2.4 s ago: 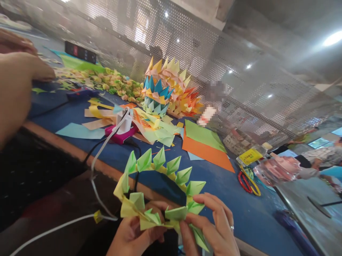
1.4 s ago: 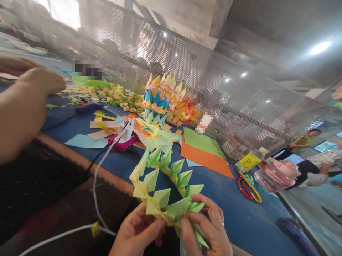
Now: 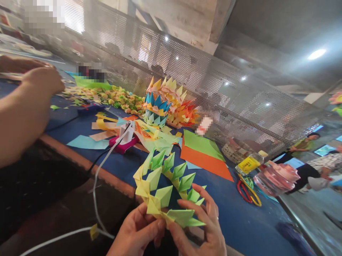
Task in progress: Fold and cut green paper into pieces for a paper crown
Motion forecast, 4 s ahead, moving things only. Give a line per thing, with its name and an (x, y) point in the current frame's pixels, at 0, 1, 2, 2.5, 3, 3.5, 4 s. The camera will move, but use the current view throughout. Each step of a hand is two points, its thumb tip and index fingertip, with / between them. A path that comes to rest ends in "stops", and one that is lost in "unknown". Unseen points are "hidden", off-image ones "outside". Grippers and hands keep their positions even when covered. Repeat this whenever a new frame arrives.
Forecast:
green and yellow paper crown: (169, 191) (170, 191) (171, 192) (199, 176) (200, 168) (201, 172) (202, 172)
left hand: (169, 217)/(165, 210) (168, 218)/(168, 219) unknown
right hand: (177, 216)/(179, 204) (171, 220)/(174, 216) (173, 218)/(176, 214) (212, 203)/(212, 201) (207, 184)/(212, 172) (223, 155)/(214, 161) (213, 162)/(211, 170)

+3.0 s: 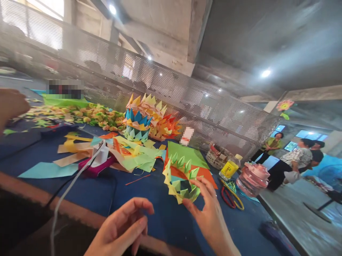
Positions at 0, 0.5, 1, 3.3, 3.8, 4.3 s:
green and yellow paper crown: (182, 179) (184, 183) (184, 183) (191, 163) (192, 168) (188, 162)
left hand: (149, 209)/(152, 206) (183, 155)/(173, 152) (183, 157)/(177, 160) (170, 153)/(174, 157) (182, 173)/(183, 169) (175, 160)/(177, 162)
right hand: (187, 195)/(192, 182) (202, 163)/(195, 169) (195, 170)/(194, 180) unknown

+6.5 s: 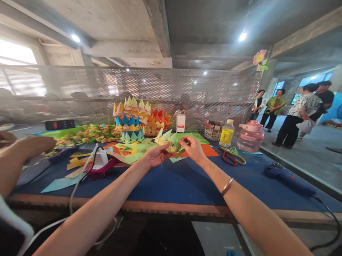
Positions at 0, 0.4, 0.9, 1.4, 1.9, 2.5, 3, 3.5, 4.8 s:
left hand: (169, 144)/(170, 143) (168, 143)/(169, 142) (171, 144)/(171, 143) (169, 144)/(171, 143) (169, 145)/(169, 143) (171, 147)/(171, 143) (169, 143)/(169, 142) (161, 137)/(164, 135) (158, 139)/(164, 140)
right hand: (180, 141)/(180, 142) (179, 141)/(179, 143) (178, 141)/(178, 143) (177, 142)/(177, 145) (176, 144)/(176, 147) (176, 144)/(177, 146) (175, 143)/(176, 147) (190, 134)/(190, 135) (184, 136)/(181, 138)

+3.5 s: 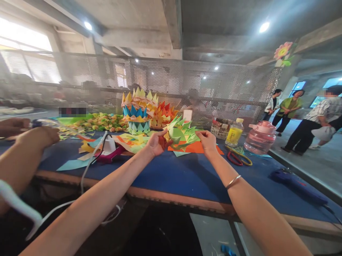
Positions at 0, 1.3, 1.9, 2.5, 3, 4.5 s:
green and yellow paper crown: (181, 133) (177, 129) (177, 130) hidden hidden (176, 138)
right hand: (196, 130)/(196, 131) (191, 131)/(187, 133) (191, 132)/(188, 135) (190, 136)/(189, 137) stops

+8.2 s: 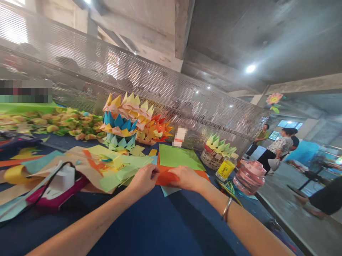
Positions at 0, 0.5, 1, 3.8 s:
large green paper sheet: (180, 157) (181, 156) (182, 155) (179, 232)
left hand: (156, 174)/(159, 174) (155, 174)/(159, 174) (155, 175)/(160, 174) (135, 214)/(129, 219)
right hand: (168, 183)/(170, 176) (164, 166)/(166, 161) (170, 164)/(170, 159) unknown

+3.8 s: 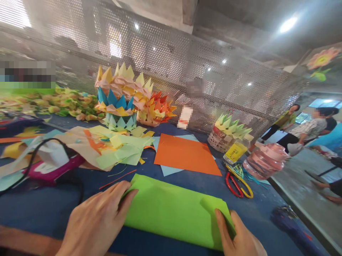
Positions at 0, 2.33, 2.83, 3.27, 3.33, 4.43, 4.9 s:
large green paper sheet: (177, 212) hidden hidden hidden (182, 206) (180, 222) (183, 218)
small pale green paper piece: hidden (139, 144) (139, 167) (142, 205) (142, 206) (139, 226) (144, 223)
left hand: (131, 192)/(128, 196) (130, 151)/(132, 152) (129, 178)/(136, 179) (145, 226)/(146, 236) (144, 226)/(146, 237) (128, 255)/(154, 240) outside/(159, 239)

